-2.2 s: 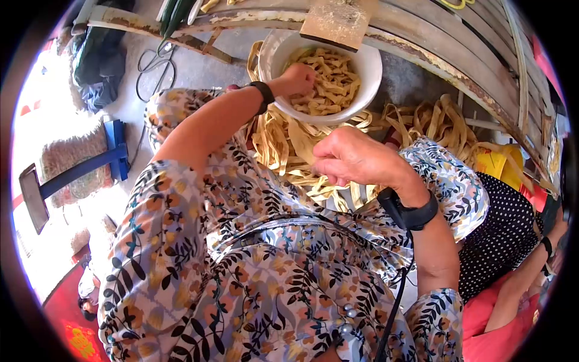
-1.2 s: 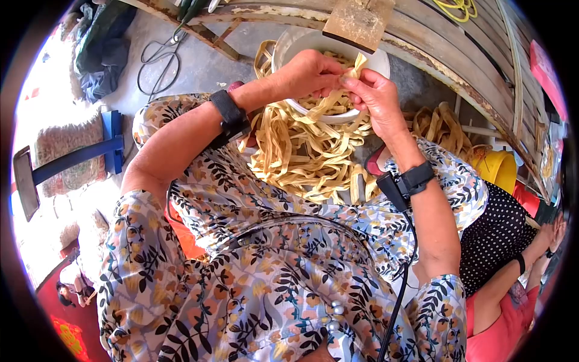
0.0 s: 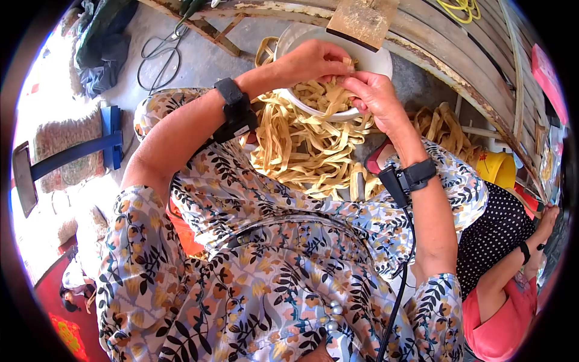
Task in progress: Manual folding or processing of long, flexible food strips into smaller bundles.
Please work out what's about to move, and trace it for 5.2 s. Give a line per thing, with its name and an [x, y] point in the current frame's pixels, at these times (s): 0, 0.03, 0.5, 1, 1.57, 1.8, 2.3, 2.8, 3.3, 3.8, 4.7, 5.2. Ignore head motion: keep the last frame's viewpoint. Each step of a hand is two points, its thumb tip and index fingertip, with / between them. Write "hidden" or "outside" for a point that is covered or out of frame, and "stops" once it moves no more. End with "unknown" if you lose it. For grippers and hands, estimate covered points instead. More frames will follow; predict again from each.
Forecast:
long yellow tofu skin strip: [340, 86] [339, 86] [342, 91] [348, 85] [357, 49] [359, 48] [328, 54] [291, 65] [300, 96] [338, 77] [339, 80] [355, 77]
left hand: [351, 69]/[346, 72] [351, 69]/[347, 73] [347, 64]/[348, 69] [341, 53]/[340, 64] [331, 55]/[335, 49] [263, 19]/[265, 20] unknown
right hand: [343, 79]/[340, 82] [342, 79]/[338, 82] [346, 78]/[336, 83] [360, 68]/[351, 72] [390, 67]/[377, 59] [431, 84]/[415, 72] unknown

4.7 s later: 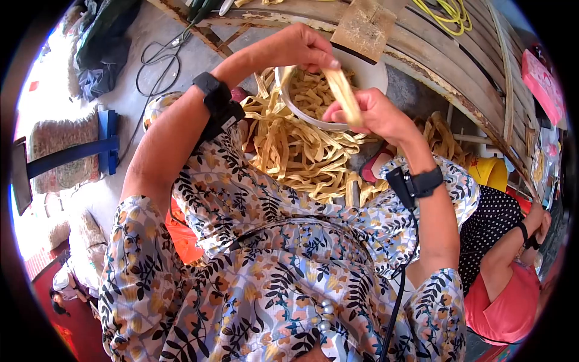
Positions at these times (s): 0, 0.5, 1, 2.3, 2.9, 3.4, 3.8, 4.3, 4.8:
long yellow tofu skin strip: [340, 91] [355, 87] [359, 79] [362, 45] outside outside [360, 18] [365, 74] [374, 62]
small tofu skin knot: hidden hidden hidden hidden hidden [410, 19] [329, 92] hidden hidden
left hand: [337, 65]/[332, 68] [358, 87]/[371, 99] [367, 66]/[359, 62] [349, 46]/[347, 57] outside outside [357, 24]/[359, 20] [353, 51]/[352, 48] [371, 64]/[378, 71]
right hand: [341, 116]/[335, 111] [345, 96]/[341, 79] [356, 73]/[356, 74] [394, 41]/[390, 43] [406, 2]/[403, 3] [405, 17]/[400, 21] [401, 36]/[398, 32] [370, 81]/[359, 83] [370, 62]/[373, 47]

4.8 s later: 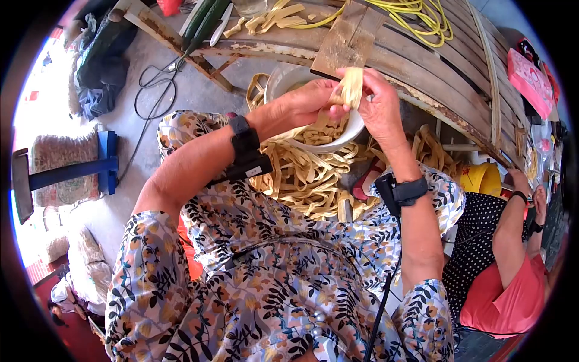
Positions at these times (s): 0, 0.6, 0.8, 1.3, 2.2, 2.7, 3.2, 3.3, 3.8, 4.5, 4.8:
long yellow tofu skin strip: [350, 89] [351, 77] [357, 81] [361, 83] [357, 18] [333, 24] [345, 97] [340, 102] [352, 95] [354, 88] [352, 85]
left hand: [348, 91]/[355, 96] [354, 80]/[346, 81] [352, 70]/[355, 89] [343, 84]/[339, 99] [341, 14]/[341, 22] [327, 30]/[327, 33] [335, 96]/[336, 93] [327, 91]/[331, 90] [354, 92]/[365, 119] [355, 79]/[352, 80] [350, 78]/[348, 77]
right hand: [345, 89]/[348, 75] [356, 84]/[355, 79] [388, 74]/[386, 67] [360, 83]/[354, 78] [388, 25]/[380, 24] [365, 55]/[363, 60] [354, 88]/[355, 94] [343, 108]/[344, 112] [351, 91]/[343, 78] [349, 86]/[348, 86] [363, 84]/[360, 75]

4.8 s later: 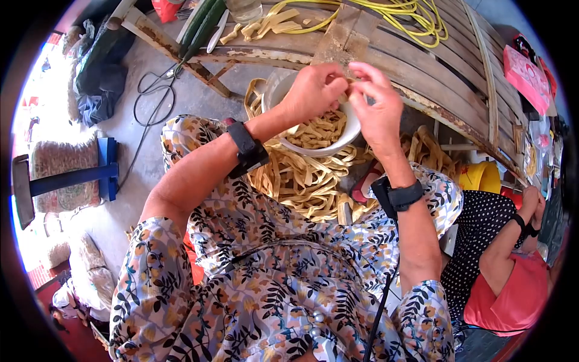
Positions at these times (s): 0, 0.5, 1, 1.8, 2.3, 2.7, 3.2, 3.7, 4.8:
long yellow tofu skin strip: [346, 89] [342, 81] [332, 94] [330, 99] [334, 107] [324, 100] [349, 76] [336, 71] [353, 83]
left hand: [344, 82]/[343, 82] [338, 71]/[337, 73] [340, 86]/[337, 88] [342, 83]/[343, 80] [339, 75]/[344, 80] [337, 76]/[339, 79] [351, 86]/[355, 80] [334, 76]/[337, 74] [333, 85]/[333, 101]
right hand: [357, 88]/[355, 79] [343, 94]/[342, 91] [351, 86]/[351, 74] [358, 78]/[357, 75] [359, 80]/[361, 77] [346, 87]/[347, 83] [369, 71]/[368, 62] [346, 84]/[350, 70] [382, 78]/[381, 83]

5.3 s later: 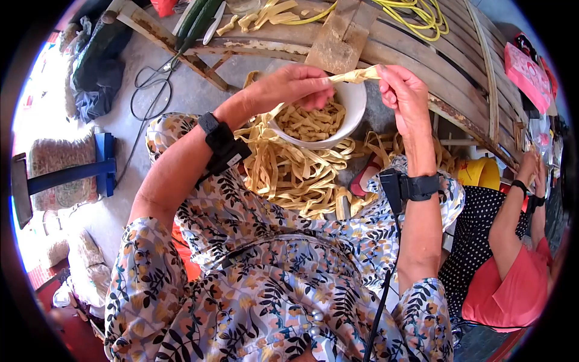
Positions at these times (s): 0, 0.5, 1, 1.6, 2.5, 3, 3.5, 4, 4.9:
long yellow tofu skin strip: [348, 77] [345, 83] [349, 79] [347, 78] [346, 58] [347, 14] [348, 12] [324, 27] [343, 93]
left hand: [330, 84]/[333, 92] [347, 90]/[347, 105] [349, 89]/[346, 102] [339, 86]/[340, 98] [321, 61]/[323, 67] [324, 10]/[322, 17] [326, 11]/[325, 15] [312, 33]/[316, 38] [340, 97]/[342, 90]
right hand: [382, 68]/[379, 74] [359, 75]/[354, 79] [362, 69]/[358, 73] [344, 79]/[342, 75] [378, 54]/[373, 59] [382, 20]/[372, 23] [384, 20]/[374, 22] [357, 62]/[357, 62] [348, 82]/[344, 87]

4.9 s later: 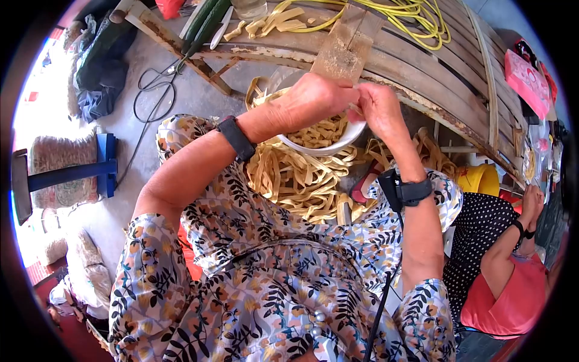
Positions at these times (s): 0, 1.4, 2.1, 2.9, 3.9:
long yellow tofu skin strip: [348, 101] [347, 90] [363, 85] [352, 85] [357, 83]
left hand: [345, 106]/[348, 99] [353, 91]/[343, 82] [347, 88]/[346, 106] [338, 84]/[335, 100] [362, 92]/[359, 98]
right hand: [353, 91]/[349, 96] [348, 96]/[346, 90] [389, 74]/[385, 70] [371, 76]/[362, 78] [373, 70]/[365, 72]

